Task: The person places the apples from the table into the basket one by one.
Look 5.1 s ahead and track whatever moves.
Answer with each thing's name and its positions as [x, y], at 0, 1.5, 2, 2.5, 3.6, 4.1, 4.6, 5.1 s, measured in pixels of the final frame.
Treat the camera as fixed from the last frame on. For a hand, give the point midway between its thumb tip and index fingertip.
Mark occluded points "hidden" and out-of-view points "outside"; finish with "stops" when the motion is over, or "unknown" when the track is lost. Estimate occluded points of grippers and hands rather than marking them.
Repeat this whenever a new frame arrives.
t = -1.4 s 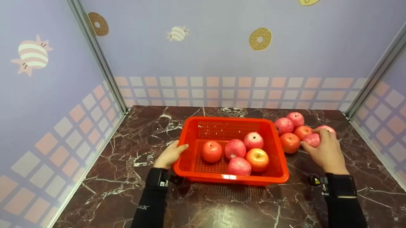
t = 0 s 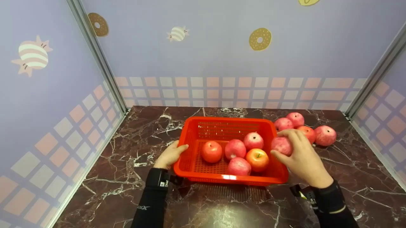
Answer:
pink apple: [282, 146] [259, 165] [258, 166] [252, 165] [227, 166] stops
right hand: [274, 142] [247, 161] [246, 160] [246, 156] [232, 172] stops

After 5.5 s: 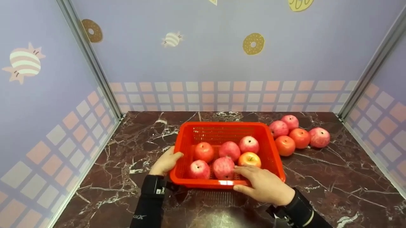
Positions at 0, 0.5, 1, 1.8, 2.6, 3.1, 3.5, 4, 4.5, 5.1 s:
right hand: [231, 175] [238, 167] [263, 144] [278, 139] [276, 143] [275, 144] [276, 144] [276, 142] [278, 139] [280, 135]

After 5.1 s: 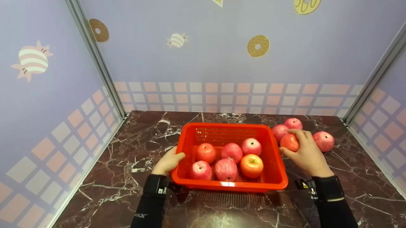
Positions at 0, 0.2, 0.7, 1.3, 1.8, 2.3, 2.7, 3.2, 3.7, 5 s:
orange-red apple: [291, 142] [290, 142] [285, 145] [269, 155] [255, 167] [251, 171] [246, 172] [235, 173] stops
right hand: [283, 138] [282, 137] [276, 140] [260, 151] [246, 164] [241, 166] [235, 168] [231, 172] stops

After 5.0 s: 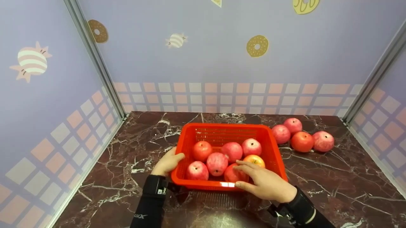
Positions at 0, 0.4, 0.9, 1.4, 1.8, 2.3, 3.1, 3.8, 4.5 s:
right hand: [232, 173] [235, 171] [240, 166] [248, 160] [259, 150] [275, 136] [274, 120] [268, 123] [270, 132]

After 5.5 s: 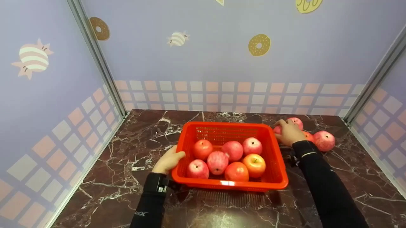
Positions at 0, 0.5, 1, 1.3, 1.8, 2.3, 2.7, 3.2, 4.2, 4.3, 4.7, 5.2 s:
pink apple: [282, 131] [282, 125] [269, 115] [267, 112] [247, 115] [228, 127] [221, 134] [218, 141] stops
right hand: [272, 127] [274, 119] [262, 111] [259, 108] [238, 112] [219, 124] [212, 130] [213, 136] [213, 140] [213, 140] [216, 137] [223, 131]

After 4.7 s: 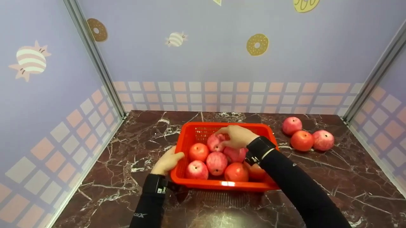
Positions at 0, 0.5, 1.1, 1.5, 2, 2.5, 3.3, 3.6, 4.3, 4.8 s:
right hand: [215, 137] [222, 131] [236, 122] [251, 117] [270, 117] [285, 121] [290, 131] [291, 134] [289, 137] [289, 138]

